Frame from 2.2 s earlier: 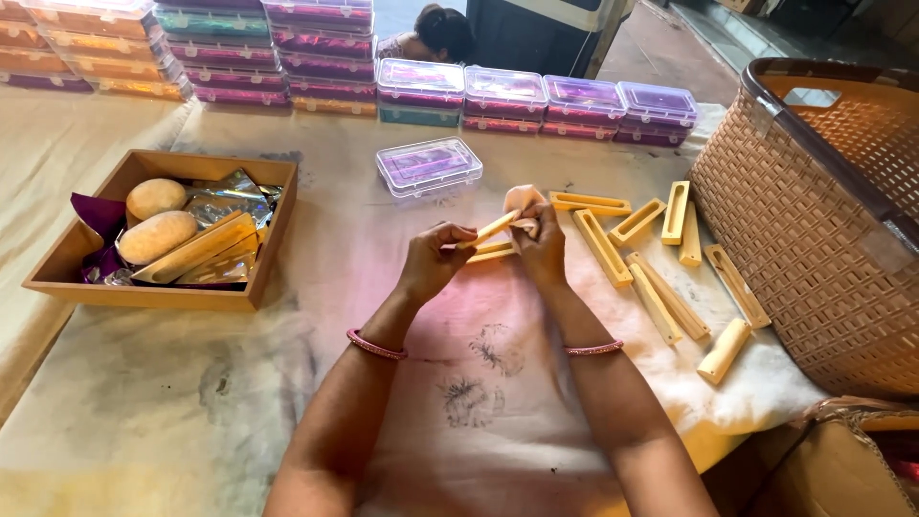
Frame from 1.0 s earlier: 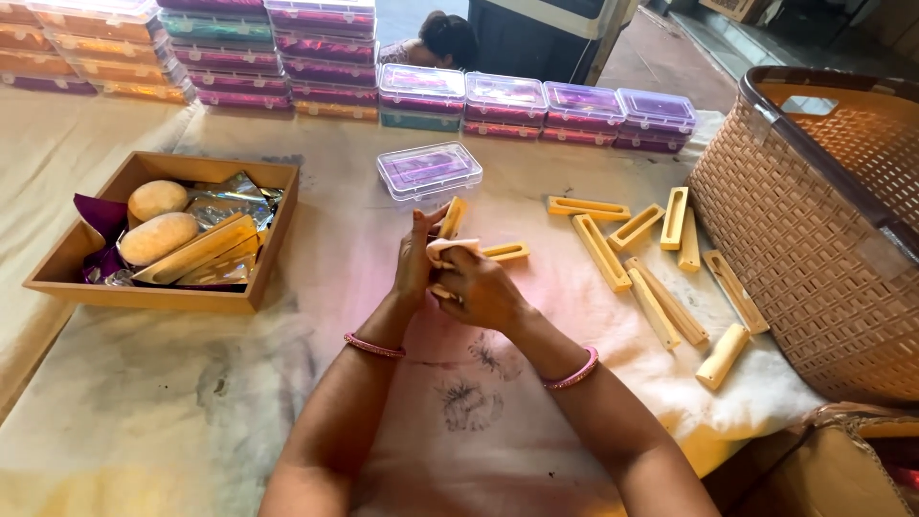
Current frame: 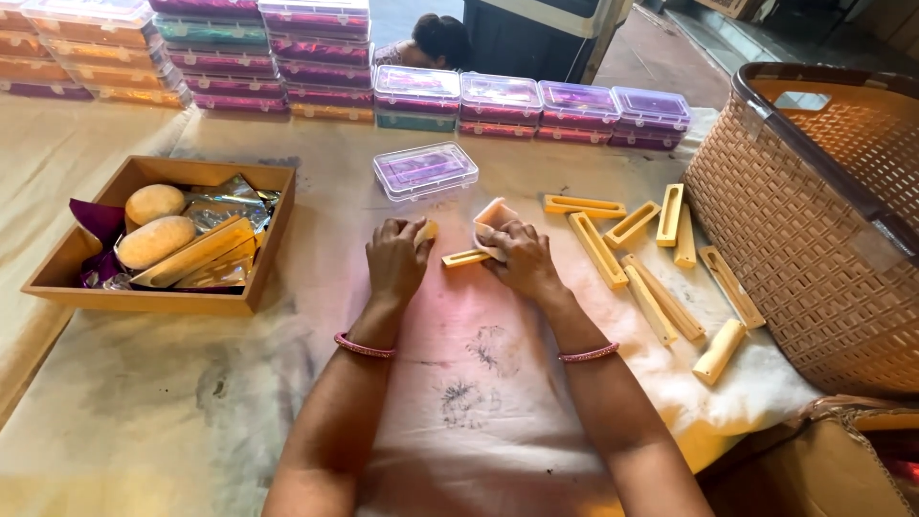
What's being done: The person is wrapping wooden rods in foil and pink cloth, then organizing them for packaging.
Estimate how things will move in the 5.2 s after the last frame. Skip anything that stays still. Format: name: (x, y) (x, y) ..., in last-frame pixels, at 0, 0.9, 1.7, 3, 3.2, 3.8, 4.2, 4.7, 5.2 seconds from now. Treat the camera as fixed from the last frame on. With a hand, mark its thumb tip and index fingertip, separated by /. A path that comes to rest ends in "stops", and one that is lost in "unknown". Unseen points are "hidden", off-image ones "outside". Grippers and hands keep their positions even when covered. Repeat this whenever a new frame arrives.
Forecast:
pink cloth: (495, 218) (484, 235) (483, 241) (496, 244) (475, 277) (481, 222) (497, 215) (501, 224) (478, 234)
flat wooden strip: (427, 231) (410, 248) (410, 248) (410, 248) (410, 248) (442, 244) (459, 241) (428, 230) (422, 235)
slotted wooden rod: (468, 257) (448, 246) (457, 232) (483, 237) (469, 228) (436, 220) (455, 225) (455, 225) (447, 222)
left hand: (431, 239)/(422, 218) (444, 228)/(456, 240) (449, 231)/(454, 232) (476, 249)/(481, 230) (462, 240)/(466, 219) (434, 234)/(427, 217) (457, 230)/(471, 237) (420, 219)/(434, 229) (418, 230)/(431, 236)
right hand: (486, 265)/(485, 231) (470, 269)/(455, 252) (462, 271)/(452, 260) (496, 235)/(507, 230) (471, 245)/(474, 238) (482, 254)/(474, 229) (483, 249)/(475, 226) (503, 244)/(511, 227) (467, 260)/(470, 247)

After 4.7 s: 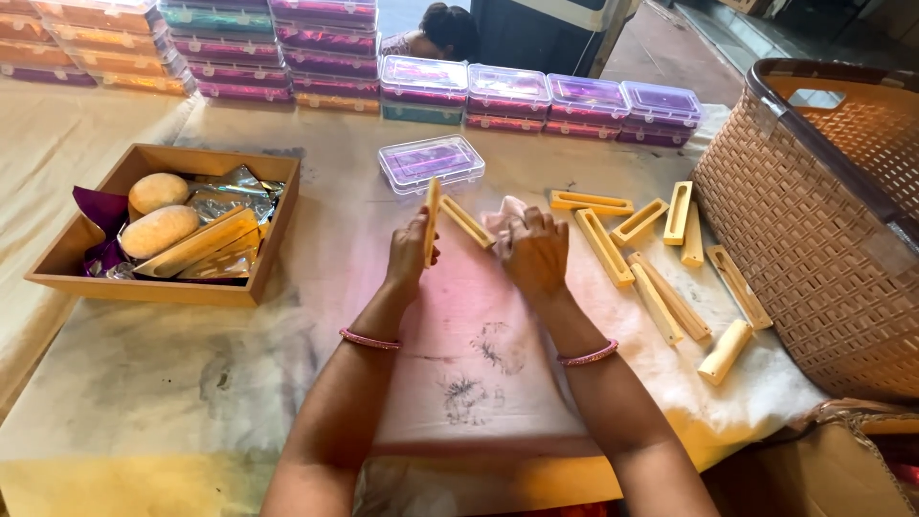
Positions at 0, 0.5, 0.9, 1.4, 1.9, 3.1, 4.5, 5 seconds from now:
pink cloth: (504, 217) (480, 226) (460, 232) (512, 192) (475, 229) (503, 254) (475, 227) (481, 227)
flat wooden strip: (431, 221) (425, 226) (413, 217) (484, 255) (452, 227) (465, 260) hidden (452, 266)
slotted wooden rod: (467, 223) (450, 213) (419, 219) (486, 256) (451, 226) (466, 258) hidden (454, 265)
left hand: (422, 210)/(436, 220) (420, 221)/(433, 228) (413, 209)/(422, 212) (479, 240)/(496, 247) (450, 225)/(441, 197) (460, 271)/(452, 250) (460, 277)/(450, 213) (456, 276)/(452, 213)
right hand: (505, 237)/(514, 220) (469, 252)/(472, 239) (449, 268)/(447, 261) (497, 225)/(518, 184) (471, 233)/(475, 222) (495, 260)/(497, 246) (464, 269)/(451, 263) (473, 266)/(462, 256)

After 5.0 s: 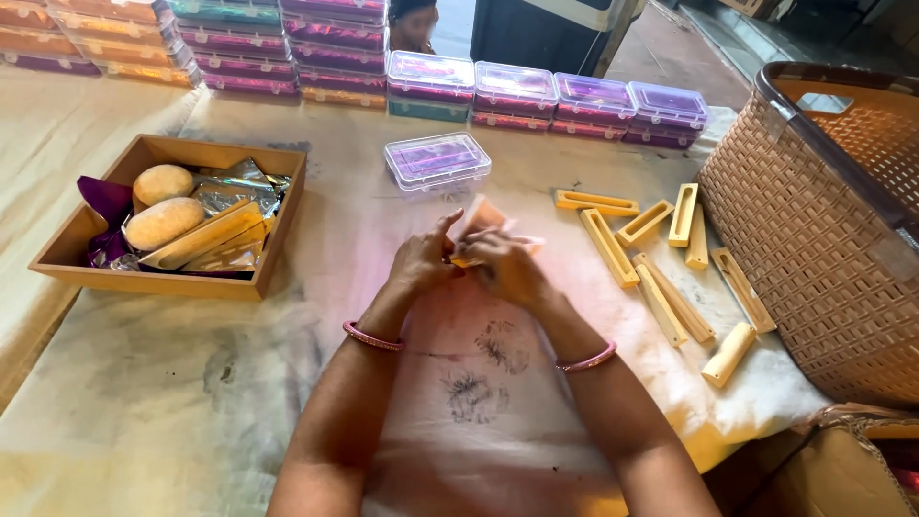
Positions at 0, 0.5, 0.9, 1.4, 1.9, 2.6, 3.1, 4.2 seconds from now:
pink cloth: (488, 223) (509, 226) (478, 226) (510, 223) (506, 189) (548, 202) (490, 231) (520, 211)
flat wooden strip: (462, 260) (486, 257) (489, 256) (492, 254) (467, 211) (494, 235) (478, 254) (485, 255)
slotted wooden rod: (462, 260) (486, 256) (489, 254) (492, 253) (467, 211) (494, 235) (478, 254) (485, 255)
left hand: (462, 272)/(460, 208) (460, 274)/(461, 208) (463, 274)/(457, 211) (480, 272)/(478, 243) (449, 218)/(463, 219) (476, 233)/(493, 229) (478, 267)/(467, 247) (468, 275)/(455, 234)
right hand: (479, 262)/(469, 251) (519, 257)/(515, 249) (473, 263)/(460, 253) (518, 258)/(514, 245) (488, 231)/(495, 213) (542, 209)/(554, 188) (494, 239)/(494, 222) (517, 229)/(509, 204)

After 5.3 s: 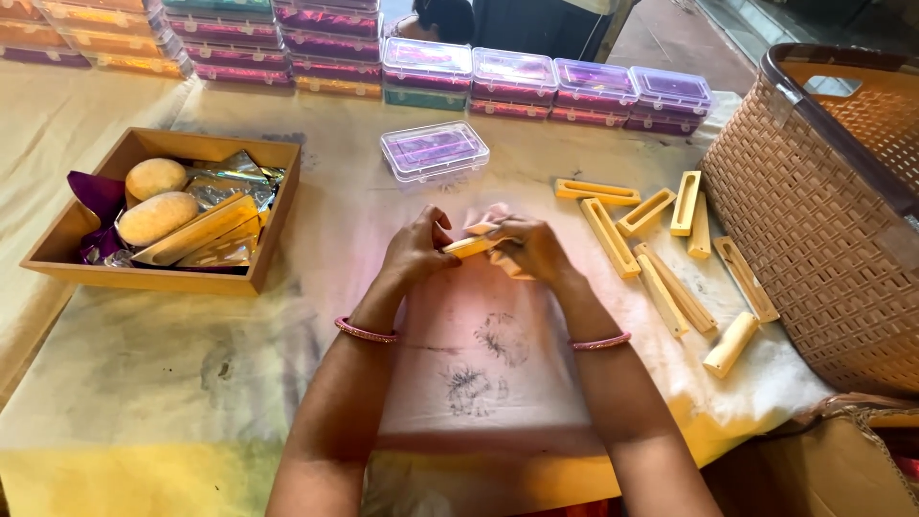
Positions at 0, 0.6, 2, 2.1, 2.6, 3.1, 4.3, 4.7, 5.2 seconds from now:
pink cloth: (498, 230) (481, 232) (493, 232) (498, 240) (503, 175) (522, 234) (495, 193) (527, 247) (469, 196)
flat wooden strip: (474, 246) (465, 248) (478, 248) (484, 247) (478, 249) (496, 233) (465, 257) (500, 237) (494, 235)
slotted wooden rod: (474, 246) (465, 248) (478, 248) (484, 247) (478, 249) (496, 233) (465, 257) (500, 237) (494, 235)
left hand: (458, 265)/(445, 229) (459, 261)/(446, 227) (482, 259)/(483, 214) (488, 260)/(485, 213) (482, 226)/(491, 210) (486, 232)/(498, 224) (464, 221)/(485, 214) (491, 232)/(504, 220) (450, 210)/(466, 203)
right hand: (497, 245)/(488, 231) (477, 254)/(474, 238) (488, 230)/(490, 223) (494, 226)/(499, 223) (494, 212)/(496, 191) (556, 194)/(535, 201) (464, 244)/(463, 209) (553, 189)/(539, 206) (458, 242)/(454, 204)

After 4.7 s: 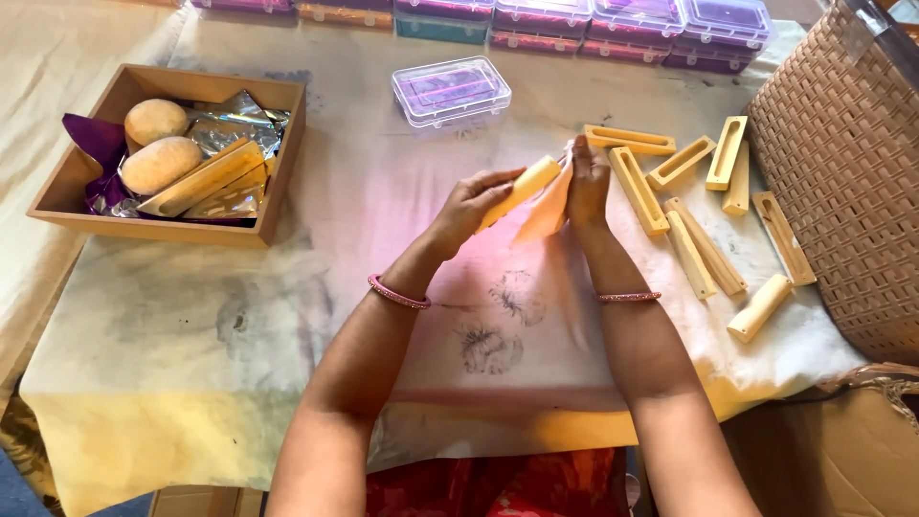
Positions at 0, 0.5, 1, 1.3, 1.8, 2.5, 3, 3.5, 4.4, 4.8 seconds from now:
pink cloth: (547, 204) (487, 146) (558, 181) (479, 223) (546, 187) (532, 146) (465, 194) (534, 143) (519, 150) (532, 152)
flat wooden strip: (518, 192) (513, 190) (507, 188) (492, 144) (509, 196) (483, 200) (440, 159) (487, 196) (480, 190) (486, 182)
slotted wooden rod: (518, 192) (513, 190) (507, 188) (492, 144) (509, 196) (483, 200) (440, 159) (487, 196) (480, 190) (486, 182)
left hand: (509, 187)/(523, 173) (464, 162)/(481, 153) (497, 181)/(516, 168) (473, 163)/(484, 140) (505, 184)/(522, 170) (476, 164)/(496, 162) (430, 149)/(429, 127) (490, 173)/(501, 150) (470, 202)/(477, 171) (468, 206)/(466, 180)
right hand: (580, 139)/(563, 158) (473, 199)/(469, 155) (597, 142)/(579, 149) (479, 201)/(487, 183) (547, 155)/(553, 137) (500, 180)/(495, 167) (458, 233)/(462, 231) (514, 172)/(510, 160) (502, 178)/(497, 163) (509, 178)/(505, 161)

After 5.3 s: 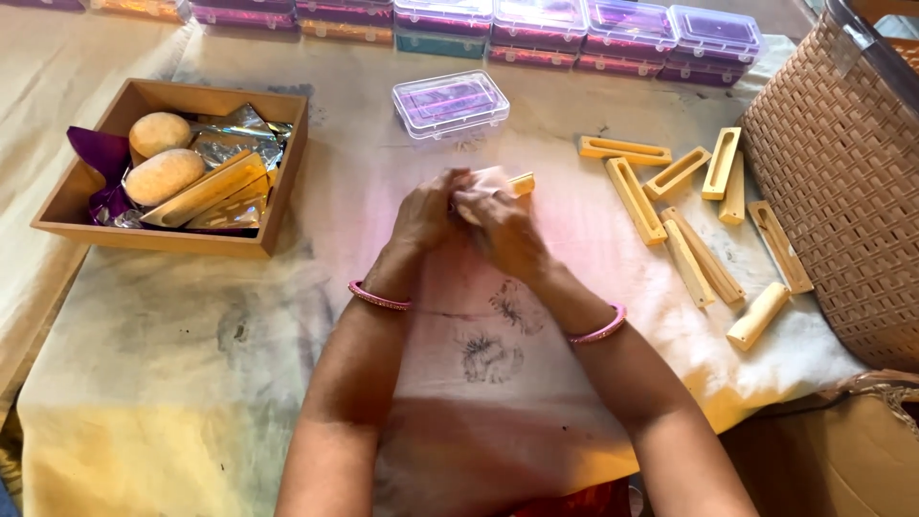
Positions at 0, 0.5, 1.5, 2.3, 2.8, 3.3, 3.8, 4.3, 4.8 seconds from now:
pink cloth: (485, 184) (529, 169) (517, 172) (532, 166) (511, 172) (480, 181) (514, 172) (541, 167) (519, 170)
flat wooden strip: (510, 187) (484, 202) (479, 202) (484, 198) (475, 201) (500, 187) (475, 203) (487, 199) (483, 197)
slotted wooden rod: (510, 187) (484, 202) (479, 202) (484, 198) (475, 201) (500, 187) (475, 203) (487, 199) (483, 197)
left hand: (467, 206)/(466, 166) (471, 226)/(468, 171) (472, 225)/(468, 167) (472, 225)/(466, 156) (470, 223)/(466, 156) (459, 220)/(463, 151) (473, 218)/(466, 197) (477, 218)/(466, 197) (475, 207)/(465, 196)
right hand: (474, 219)/(462, 192) (511, 199)/(508, 184) (494, 206)/(496, 190) (513, 193)/(513, 186) (493, 201)/(494, 195) (472, 224)/(468, 207) (499, 208)/(494, 193) (517, 198)/(516, 185) (500, 203)/(497, 183)

